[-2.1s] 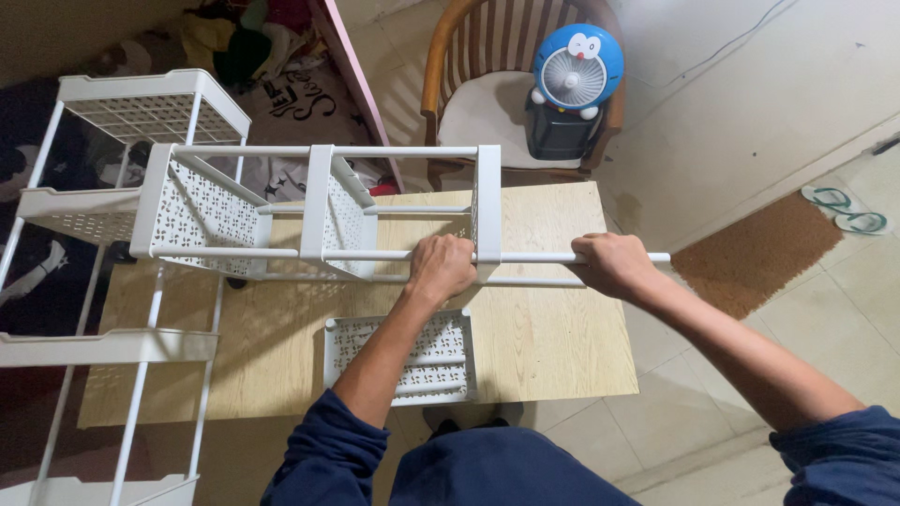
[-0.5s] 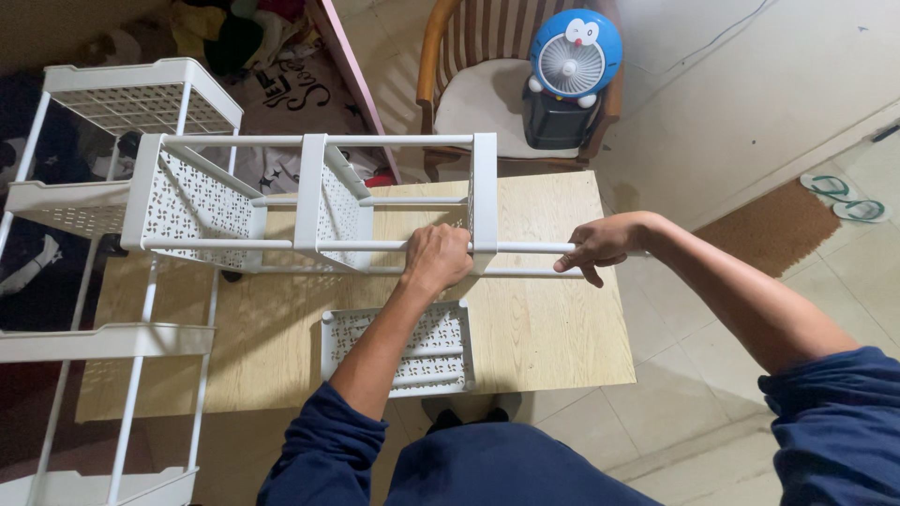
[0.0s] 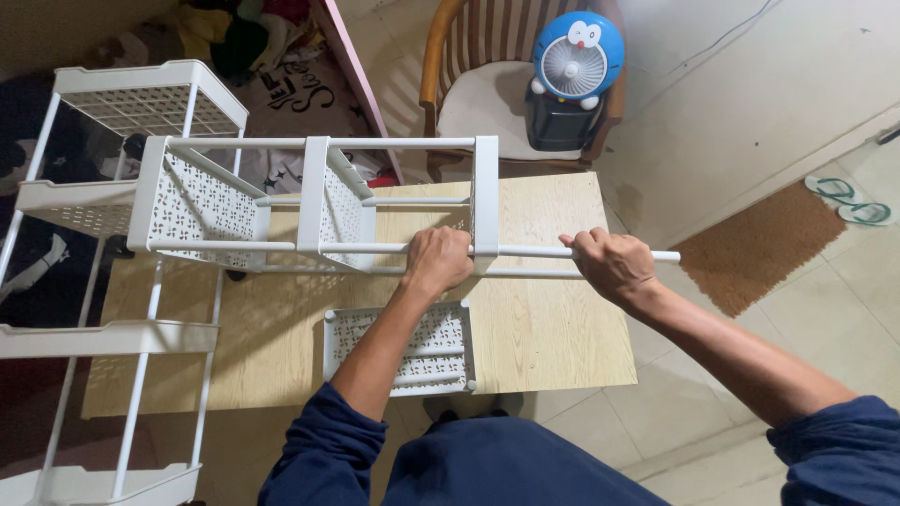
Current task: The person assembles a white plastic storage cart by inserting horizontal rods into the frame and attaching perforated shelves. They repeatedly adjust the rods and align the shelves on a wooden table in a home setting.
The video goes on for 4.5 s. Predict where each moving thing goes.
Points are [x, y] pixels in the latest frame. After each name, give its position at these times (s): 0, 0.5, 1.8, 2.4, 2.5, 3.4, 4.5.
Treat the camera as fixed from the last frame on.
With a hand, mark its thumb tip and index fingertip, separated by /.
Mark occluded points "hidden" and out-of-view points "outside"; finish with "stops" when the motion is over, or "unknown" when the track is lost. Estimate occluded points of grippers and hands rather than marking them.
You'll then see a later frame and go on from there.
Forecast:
white rod: [589, 253] [582, 256] [600, 252] [599, 254] [592, 254] [504, 311] [388, 386]
left hand: [455, 254]/[459, 257] [458, 253]/[459, 255] [489, 257]/[490, 224] [535, 260]/[545, 242] [534, 262]/[543, 243] [462, 322]/[469, 305] [352, 395]/[366, 382]
right hand: [565, 241]/[593, 257] [569, 268]/[583, 276] [599, 259]/[615, 258] [608, 269]/[618, 252] [618, 265]/[622, 253] [546, 321]/[544, 314] [416, 398]/[411, 393]

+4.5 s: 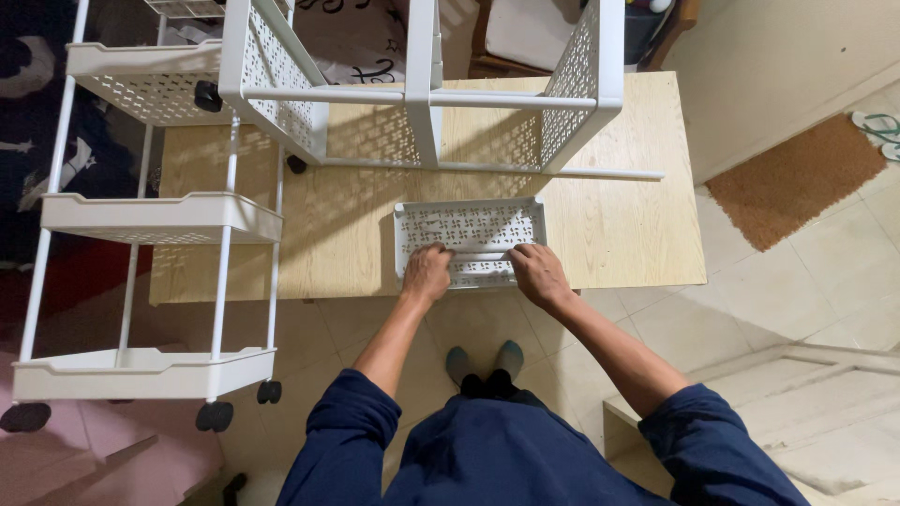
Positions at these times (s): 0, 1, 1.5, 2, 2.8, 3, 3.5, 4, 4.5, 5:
white rod: [478, 256] [474, 258] [489, 242] [491, 230] stops
white rod: [607, 174] [607, 174] [607, 174] [607, 174] [607, 174] [607, 174] [631, 191] stops
left hand: [442, 263]/[455, 253] [442, 269]/[450, 257] [458, 251]/[459, 241] [528, 171]/[528, 152] [557, 92]/[518, 86] [558, 88]/[514, 96] [579, 37]/[531, 43] [565, 6]/outside [545, 123]/[540, 108] [541, 181]/[521, 176]
right hand: [515, 262]/[509, 258] [511, 266]/[509, 260] [533, 246]/[535, 232] [592, 164]/[605, 143] [627, 97]/[614, 98] [627, 93]/[614, 97] [625, 91]/[611, 112] [616, 77]/[597, 97] [616, 75]/[595, 98] [615, 68]/[597, 93]

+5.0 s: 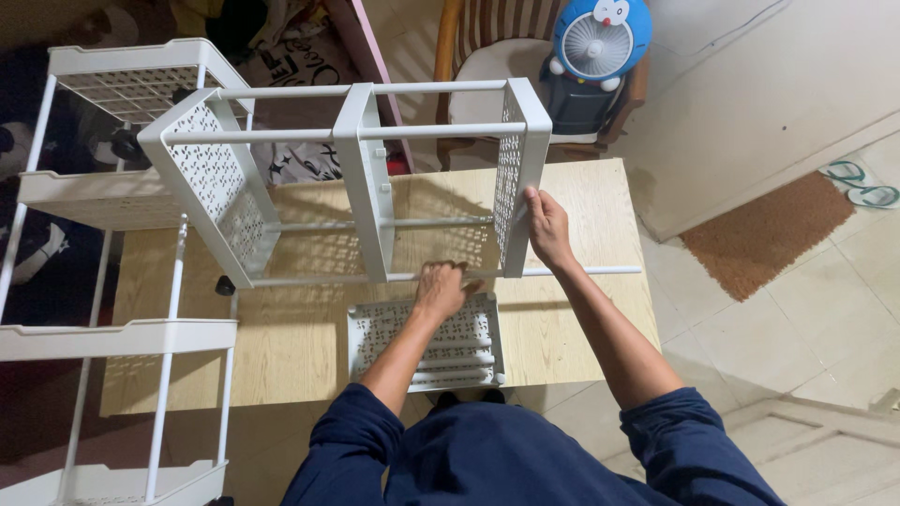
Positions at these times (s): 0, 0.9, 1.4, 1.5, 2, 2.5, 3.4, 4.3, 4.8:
white three-tier plastic cart: [366, 183] [369, 190] [374, 201] stops
white rod: [581, 271] [597, 261] [605, 254] [608, 253] [608, 251] [606, 252] [593, 257] [594, 261] [591, 264]
left hand: [481, 284]/[463, 278] [480, 273]/[468, 274] [488, 269]/[472, 271] [488, 269]/[473, 270] [483, 273]/[465, 268] [500, 268]/[496, 264] stops
right hand: [531, 191]/[520, 210] [522, 163]/[511, 180] [514, 159]/[508, 181] [511, 160]/[504, 177] [513, 169]/[512, 188] [540, 249]/[545, 257] [553, 260]/[566, 269] [554, 279]/[576, 284] [564, 260]/[571, 274]

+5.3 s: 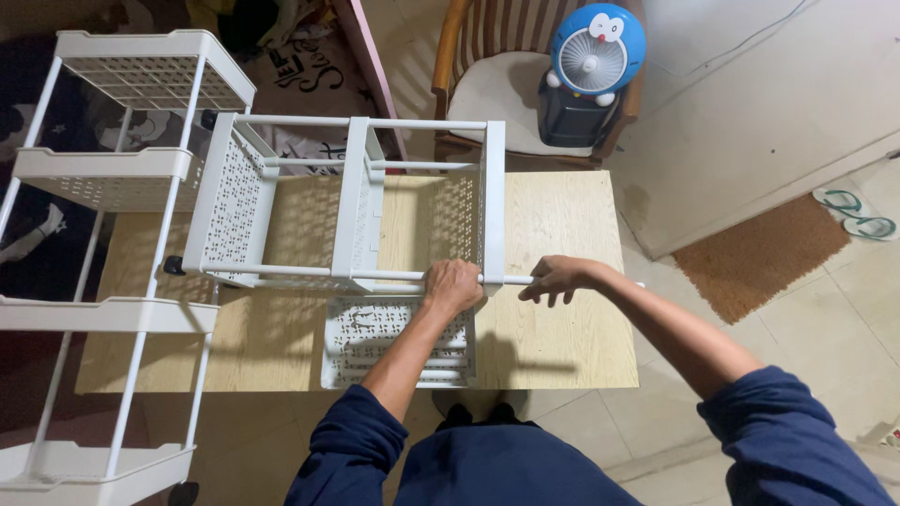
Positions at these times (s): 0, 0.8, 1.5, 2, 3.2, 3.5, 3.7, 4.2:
white rod: [574, 282] [569, 288] [566, 291] [568, 294] [564, 298] [570, 292] [570, 293] [564, 299]
left hand: [467, 281]/[468, 284] [461, 288]/[462, 289] [461, 287]/[463, 289] [457, 289]/[458, 292] [454, 292]/[455, 297] [462, 287]/[460, 288] [463, 287]/[461, 290] [458, 292]/[460, 297]
right hand: [525, 296]/[538, 299] [540, 273]/[556, 292] [534, 310]/[554, 314] [547, 287]/[548, 297] [540, 300]/[557, 312] [542, 278]/[555, 295] [535, 283]/[550, 293] [527, 315]/[546, 313]

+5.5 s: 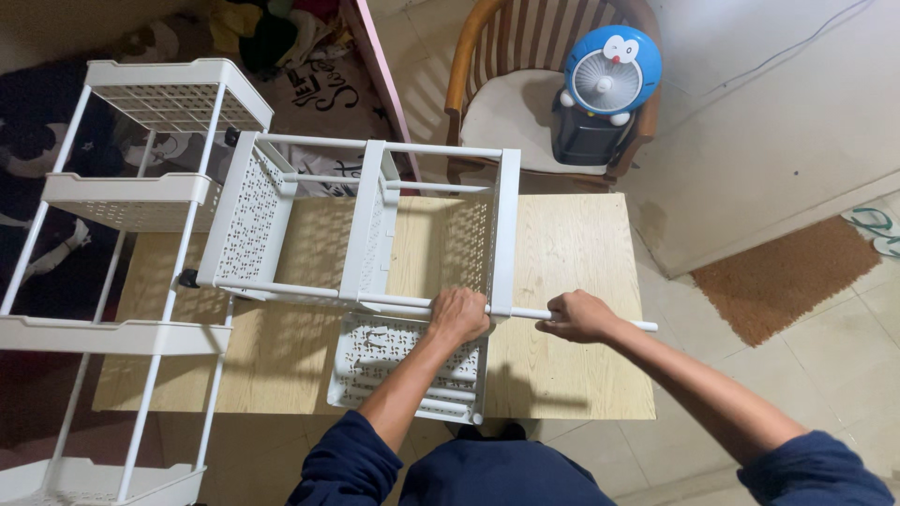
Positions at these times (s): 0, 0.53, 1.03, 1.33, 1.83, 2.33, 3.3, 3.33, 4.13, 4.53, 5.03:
right hand: [539, 329]/[556, 328] [548, 340]/[567, 348] [554, 296]/[571, 314] [545, 320]/[570, 318] [544, 335]/[562, 345] [560, 301]/[573, 314] [555, 331]/[581, 344] [556, 330]/[579, 341] [565, 309]/[595, 335] [564, 319]/[600, 347] [562, 328]/[593, 327]

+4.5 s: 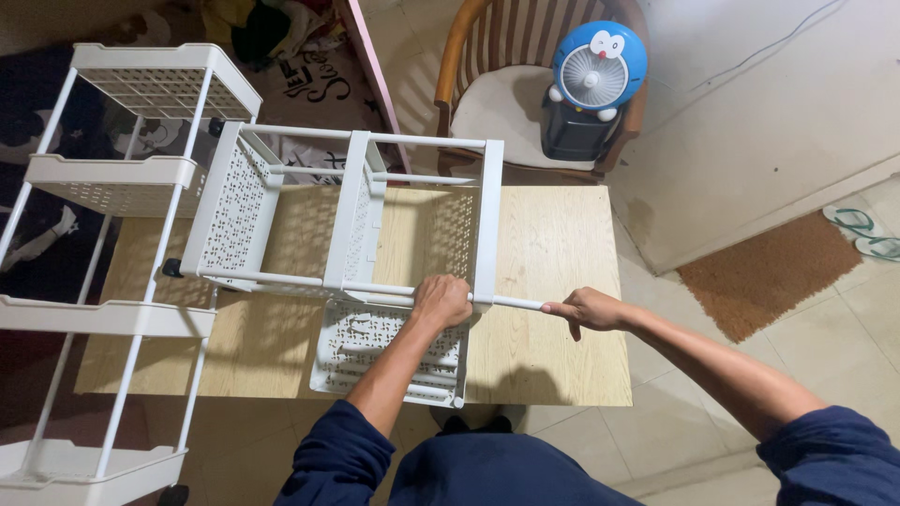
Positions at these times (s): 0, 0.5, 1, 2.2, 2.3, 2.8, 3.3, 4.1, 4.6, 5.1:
white rod: [562, 309] [567, 310] [562, 311] [577, 301] [578, 302] [587, 297] [601, 301] [536, 331] [413, 363] [374, 366]
left hand: [457, 302]/[456, 303] [458, 298]/[456, 300] [456, 299]/[457, 301] [460, 299]/[459, 287] [460, 300]/[457, 285] [495, 300]/[484, 271] [545, 299]/[546, 288] [491, 333]/[497, 322] [388, 368]/[396, 356] [347, 367]/[355, 359]
right hand: [545, 309]/[580, 338] [543, 318]/[573, 317] [541, 300]/[574, 325] [570, 311]/[575, 298] [575, 311]/[577, 300] [584, 305]/[582, 296] [594, 310]/[589, 297] [564, 339]/[564, 331] [463, 379]/[462, 372] [413, 380]/[408, 374]

